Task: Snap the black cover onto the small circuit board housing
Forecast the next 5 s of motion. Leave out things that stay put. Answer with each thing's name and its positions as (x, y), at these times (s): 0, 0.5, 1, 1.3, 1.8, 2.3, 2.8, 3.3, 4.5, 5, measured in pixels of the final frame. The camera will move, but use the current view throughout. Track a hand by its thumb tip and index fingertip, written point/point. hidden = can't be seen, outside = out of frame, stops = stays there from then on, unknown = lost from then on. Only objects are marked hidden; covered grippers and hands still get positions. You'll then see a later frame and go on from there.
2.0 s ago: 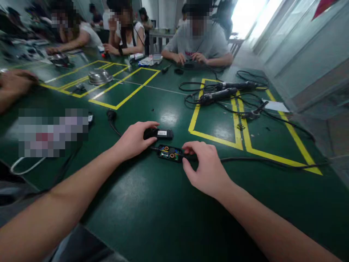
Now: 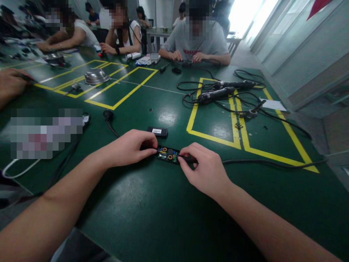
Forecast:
black cover with white label: (158, 132) (158, 132) (158, 132) (158, 132) (158, 132) (166, 143) (168, 152) (169, 147) (159, 132) (159, 132)
left hand: (157, 152)/(154, 153) (156, 149)/(155, 151) (156, 150)/(153, 153) (156, 150)/(154, 152) (157, 135)/(159, 131) (164, 150)/(167, 137) (165, 158)/(171, 147) (167, 152)/(169, 143) (158, 151)/(158, 150) (156, 149)/(156, 150)
right hand: (181, 157)/(178, 158) (184, 155)/(179, 157) (183, 155)/(181, 162) (183, 155)/(181, 161) (182, 154)/(181, 160) (183, 162)/(181, 139) (176, 159)/(175, 149) (175, 160)/(176, 147) (180, 155)/(177, 156) (182, 153)/(180, 158)

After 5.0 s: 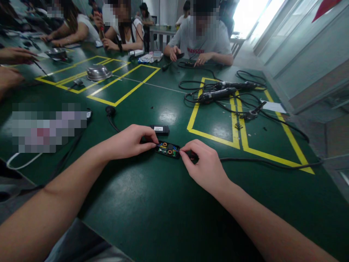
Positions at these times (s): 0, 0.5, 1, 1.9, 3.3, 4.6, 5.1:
black cover with white label: (160, 130) (160, 130) (166, 135) (169, 148) (162, 130) (162, 133) (163, 134)
left hand: (157, 146)/(156, 147) (159, 141)/(158, 144) (162, 141)/(165, 130) (162, 154)/(169, 144) (160, 148)/(158, 149) (160, 136)/(163, 131) (159, 139)/(163, 133)
right hand: (182, 151)/(179, 156) (183, 151)/(180, 156) (183, 154)/(182, 140) (177, 156)/(177, 147) (180, 153)/(178, 154) (191, 170)/(167, 155) unknown

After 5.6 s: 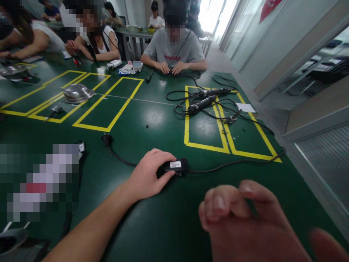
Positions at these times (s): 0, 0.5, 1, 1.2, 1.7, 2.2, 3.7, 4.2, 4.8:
black cover with white label: (175, 165) (174, 170) (174, 170) (167, 156) (163, 149) (163, 149) (162, 150) (174, 169) (171, 159)
left hand: (172, 169)/(176, 161) (170, 175)/(177, 167) (171, 173)/(176, 164) (165, 160)/(166, 153) (163, 169)/(164, 169) (162, 166)/(165, 169) (157, 155)/(158, 141) (167, 173)/(173, 164) (164, 165)/(165, 155)

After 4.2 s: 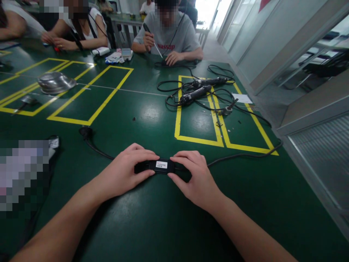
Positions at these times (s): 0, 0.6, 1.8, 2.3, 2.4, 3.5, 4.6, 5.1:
black cover with white label: (161, 166) (159, 155) (150, 145) (150, 145) (150, 145) (161, 167) (156, 150) (152, 147)
left hand: (154, 171)/(161, 161) (151, 161)/(153, 150) (149, 165)/(152, 166) (148, 164)/(151, 168) (148, 164)/(151, 168) (154, 171)/(163, 165) (152, 157)/(151, 146) (147, 155)/(147, 155)
right hand: (172, 172)/(169, 161) (173, 170)/(172, 154) (177, 169)/(172, 166) (177, 168)/(174, 171) (176, 168)/(174, 171) (171, 174)/(170, 163) (173, 173)/(170, 156) (174, 170)/(171, 169)

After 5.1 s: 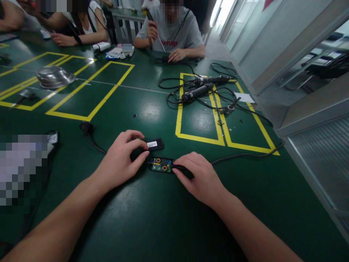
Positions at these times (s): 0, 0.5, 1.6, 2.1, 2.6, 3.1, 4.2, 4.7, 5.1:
black cover with white label: (152, 145) (153, 145) (157, 149) (162, 166) (163, 165) (163, 165) (156, 148) stops
left hand: (147, 152)/(147, 152) (151, 164)/(149, 164) (151, 156)/(154, 143) (156, 169)/(163, 159) (158, 170)/(164, 160) (157, 170)/(163, 159) (150, 163)/(153, 165) stops
right hand: (175, 168)/(171, 168) (175, 168)/(172, 169) (180, 170)/(175, 156) (172, 173)/(171, 162) (174, 173)/(173, 163) (173, 174)/(173, 163) (178, 168)/(174, 166) (179, 167)/(174, 168) (179, 167)/(174, 169)

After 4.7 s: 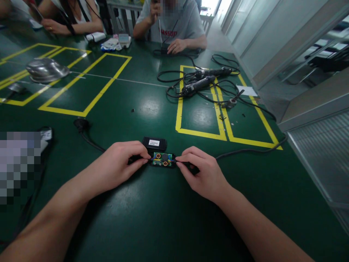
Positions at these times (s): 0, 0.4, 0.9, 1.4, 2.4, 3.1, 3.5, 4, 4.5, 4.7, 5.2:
black cover with white label: (155, 143) (155, 143) (155, 143) (150, 138) (163, 160) (163, 160) (171, 161) hidden hidden hidden (160, 153)
circuit board housing with power cord: (162, 159) (163, 161) (163, 161) (162, 160) (163, 165) (163, 165) (170, 166) hidden hidden hidden (159, 159)
left hand: (148, 159)/(149, 163) (148, 159)/(151, 162) (149, 158)/(149, 162) (145, 145)/(149, 138) (152, 164)/(162, 155) (159, 167)/(163, 157) (165, 171)/(177, 154) (169, 169)/(176, 162) (168, 166)/(171, 159) (167, 163)/(169, 159) (163, 164)/(173, 148)
right hand: (180, 163)/(174, 164) (180, 163)/(174, 165) (179, 161)/(176, 166) (179, 165)/(174, 158) (171, 167)/(168, 154) (168, 168)/(168, 155) (164, 176)/(168, 147) (157, 181)/(162, 143) (158, 175)/(163, 141) (159, 168)/(166, 139) (174, 144)/(177, 135)

